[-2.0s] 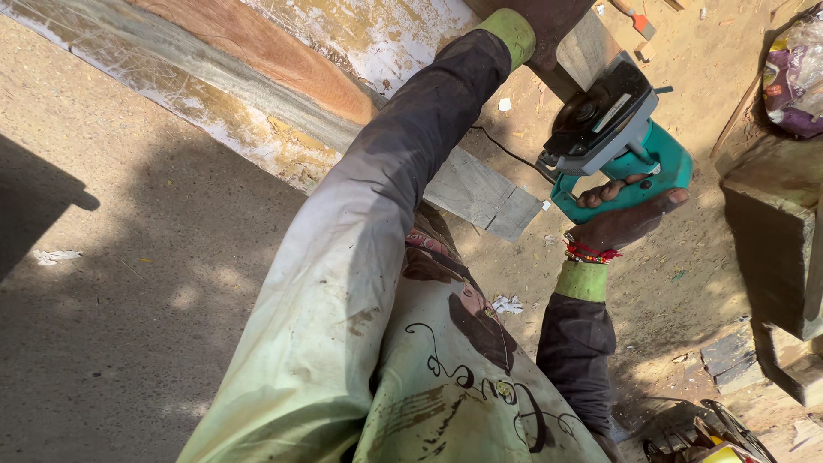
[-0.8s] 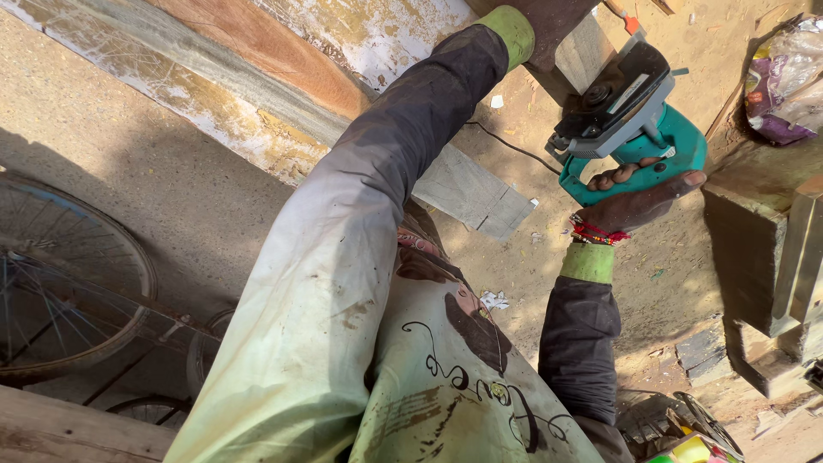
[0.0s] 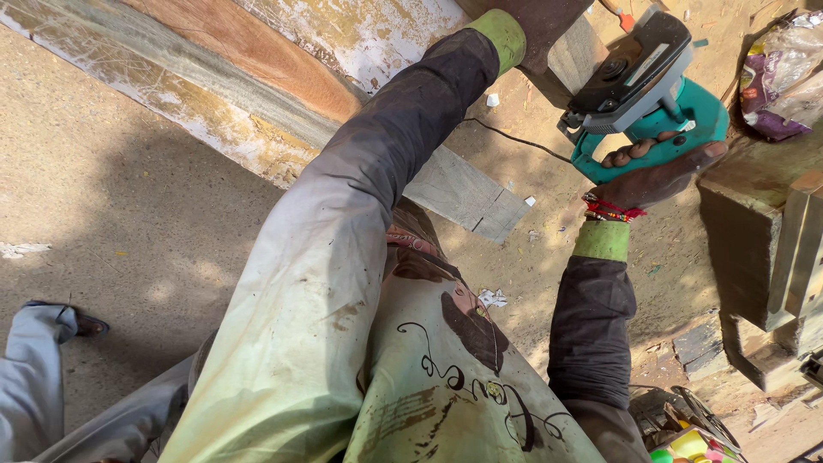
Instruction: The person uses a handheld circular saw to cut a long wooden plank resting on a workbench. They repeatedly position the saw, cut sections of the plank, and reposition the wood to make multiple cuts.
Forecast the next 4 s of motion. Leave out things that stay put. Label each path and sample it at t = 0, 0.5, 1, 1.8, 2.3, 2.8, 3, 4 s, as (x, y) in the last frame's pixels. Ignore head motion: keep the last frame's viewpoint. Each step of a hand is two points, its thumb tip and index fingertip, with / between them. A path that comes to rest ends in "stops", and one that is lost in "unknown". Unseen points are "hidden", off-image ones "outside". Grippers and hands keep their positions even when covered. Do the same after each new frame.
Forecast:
teal handheld circular saw: (643, 103) (743, 97) (633, 270) (563, 295) (615, 261) (620, 239) (633, 246) (660, 202)
long wooden plank with one reddish face: (572, 54) (572, 54) outside outside outside stops
left hand: (538, 56)/outside (523, 67)/(566, 17) (481, 99)/(539, 60) (526, 67)/(549, 17) (627, 193)/(611, 138) (630, 162)/(606, 157) (654, 164)/(633, 168) (440, 114)/(427, 83)
right hand: (726, 154)/(666, 135) outside/(775, 138) (686, 325)/(650, 298) (601, 339)/(577, 318) (649, 312)/(607, 284) (661, 309)/(618, 277) (665, 306)/(625, 275) (748, 223)/(688, 210)

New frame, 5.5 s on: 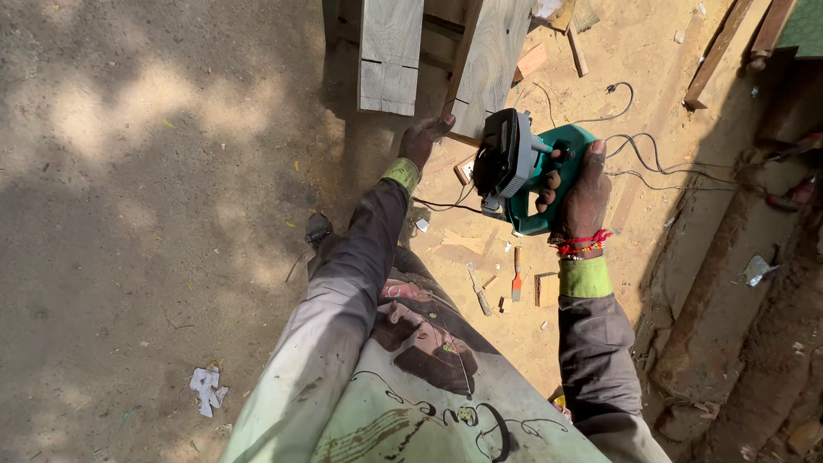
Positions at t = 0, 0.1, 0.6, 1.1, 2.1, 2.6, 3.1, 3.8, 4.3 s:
teal handheld circular saw: (530, 170) (529, 166) (525, 148) (531, 147) (525, 143) (509, 138) (510, 127) (520, 164) (499, 148)
left hand: (452, 119)/(445, 122) (457, 115)/(449, 118) (462, 109)/(452, 115) (467, 108)/(455, 115) (469, 104)/(447, 102) (465, 100)/(444, 97) (464, 97)/(441, 95) (459, 106)/(448, 114) (461, 108)/(440, 121)
right hand: (608, 142)/(556, 157) (607, 138)/(558, 154) (600, 120)/(555, 142) (605, 119)/(562, 143) (594, 132)/(558, 148) (579, 140)/(538, 144) (581, 128)/(540, 131) (599, 157)/(552, 167) (576, 124)/(534, 144)

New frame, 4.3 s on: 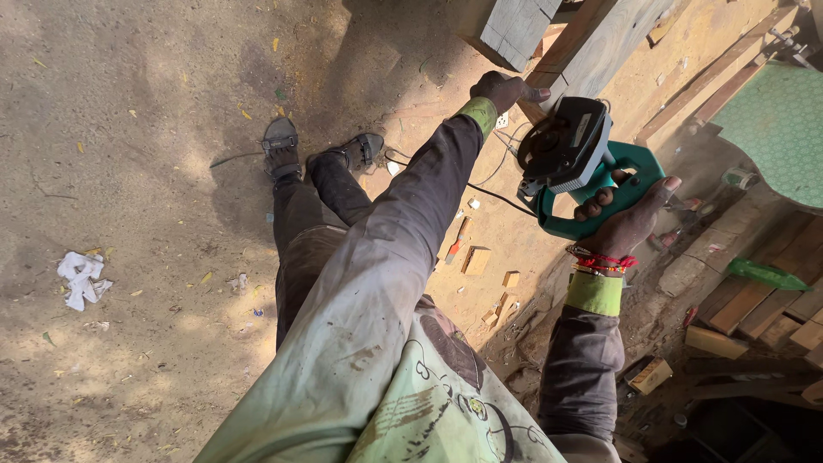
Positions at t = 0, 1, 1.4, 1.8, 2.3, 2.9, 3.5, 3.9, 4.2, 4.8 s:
teal handheld circular saw: (583, 165) (554, 154) (562, 150) (570, 139) (555, 250) (553, 278) (564, 277) (555, 288) (560, 282) (565, 273)
long wooden plank with one reddish face: (602, 49) (602, 49) (602, 49) (602, 49) (602, 49) (602, 49) (602, 49) outside outside outside
left hand: (549, 94)/(512, 93) (539, 98)/(503, 94) (544, 106)/(516, 95) (519, 85)/(502, 83) (288, 191)/(272, 201) (385, 66)/(384, 69) (403, 39)/(396, 43) (555, 110)/(532, 37) (561, 131)/(543, 40) (481, 99)/(511, 98)
right hand: (682, 184)/(620, 179) (623, 193)/(580, 185) (631, 194)/(590, 181) (639, 181)/(597, 166) (624, 290)/(580, 271) (611, 317)/(575, 296) (617, 316)/(584, 295) (599, 326)/(571, 304) (598, 319)/(571, 299) (607, 308)/(580, 289)

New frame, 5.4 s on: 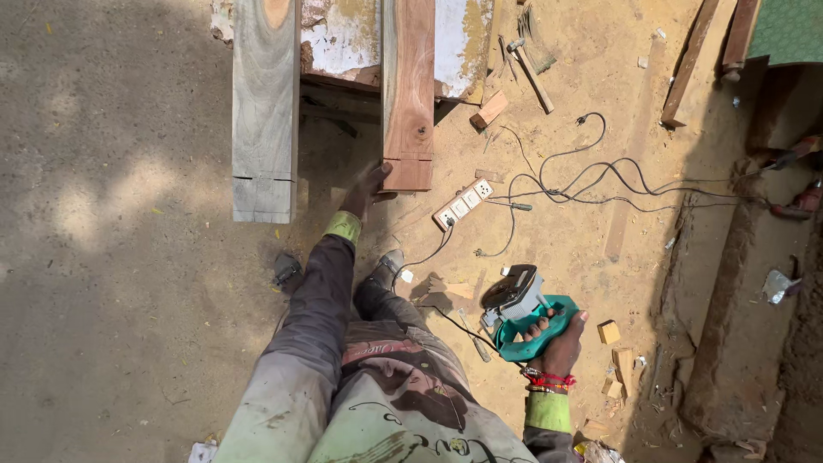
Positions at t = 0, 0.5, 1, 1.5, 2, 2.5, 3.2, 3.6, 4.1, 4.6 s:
teal handheld circular saw: (525, 313) (482, 211) (486, 188) (490, 183) (486, 179) (482, 184) (478, 173) (463, 199) (454, 180) (456, 171)
long wooden plank with one reddish face: (408, 93) (449, 72) stops
left hand: (383, 168)/(393, 165) (405, 164)/(397, 160) (433, 147)/(426, 146) (441, 149)/(422, 133) (440, 145)/(424, 132) (440, 146)/(424, 132) (442, 145)/(425, 131) (427, 139)/(413, 140) (430, 140)/(420, 153) (440, 139)/(421, 153)
right hand: (589, 315)/(552, 316) (556, 206)/(511, 213) (554, 161)/(514, 181) (554, 156)/(520, 178) (550, 155)/(518, 180) (543, 192)/(512, 202) (541, 183)/(506, 189) (523, 198)/(489, 207) (514, 162)/(482, 181) (519, 159)/(489, 172)

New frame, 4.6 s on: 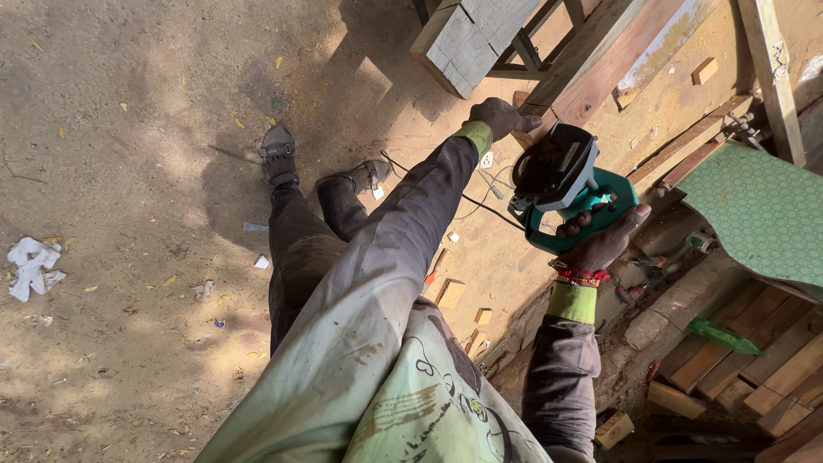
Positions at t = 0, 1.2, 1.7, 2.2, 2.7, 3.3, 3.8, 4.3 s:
teal handheld circular saw: (570, 184) (575, 179) (567, 257) (549, 340) (539, 319) (546, 302) (545, 320) (634, 281)
long wooden plank with one reddish face: (598, 62) (598, 62) (598, 62) (598, 62) outside (689, 46) stops
long grey wooden plank with an orange streak: (478, 41) (478, 41) (478, 41) (478, 41) (478, 41) outside outside outside
left hand: (543, 122)/(507, 122) (522, 119)/(498, 135) (309, 217)/(293, 220) (496, 204)/(531, 151) (583, 80)/(644, 26) (539, 1)/(585, 69) (567, 116)/(603, 130) (555, 131)/(598, 144)
right hand: (652, 211)/(604, 202) (644, 218)/(599, 199) (632, 293)/(589, 280) (596, 376)/(565, 355) (577, 356)/(554, 338) (578, 347)/(553, 325) (571, 377)/(549, 343) (670, 349)/(628, 302)

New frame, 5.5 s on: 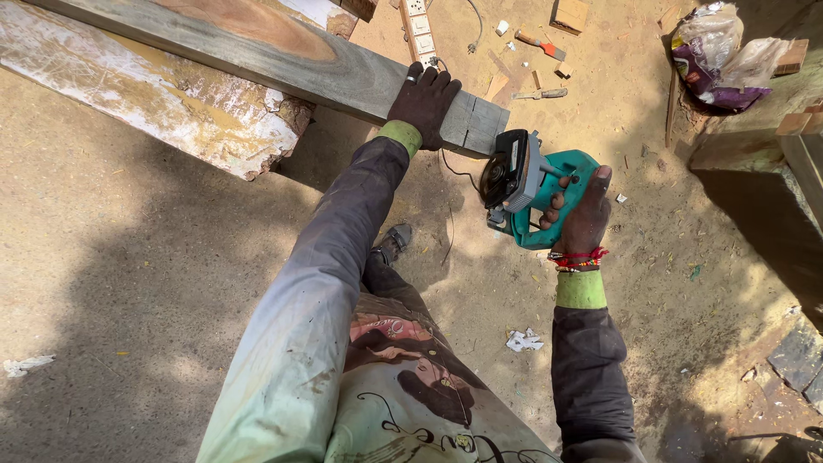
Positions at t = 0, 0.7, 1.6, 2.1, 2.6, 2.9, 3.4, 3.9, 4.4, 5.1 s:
teal handheld circular saw: (534, 186) (531, 181) (513, 166) (512, 159) (543, 131) (541, 131) (518, 159) (522, 152) (521, 148) (517, 145)
left hand: (434, 144)/(453, 82) (434, 138)/(454, 77) (436, 126)/(452, 68) (435, 126)/(452, 65) (436, 121)/(454, 64) (436, 123)/(452, 60) (438, 126)/(451, 61) (437, 132)/(451, 67) stops
right hand: (613, 170)/(564, 184) (603, 175)/(559, 188) (587, 176)/(548, 180) (588, 168)/(548, 173) (630, 103)/(588, 131) (624, 104)/(584, 128) (589, 171)/(549, 176) (594, 161)/(553, 167) stops

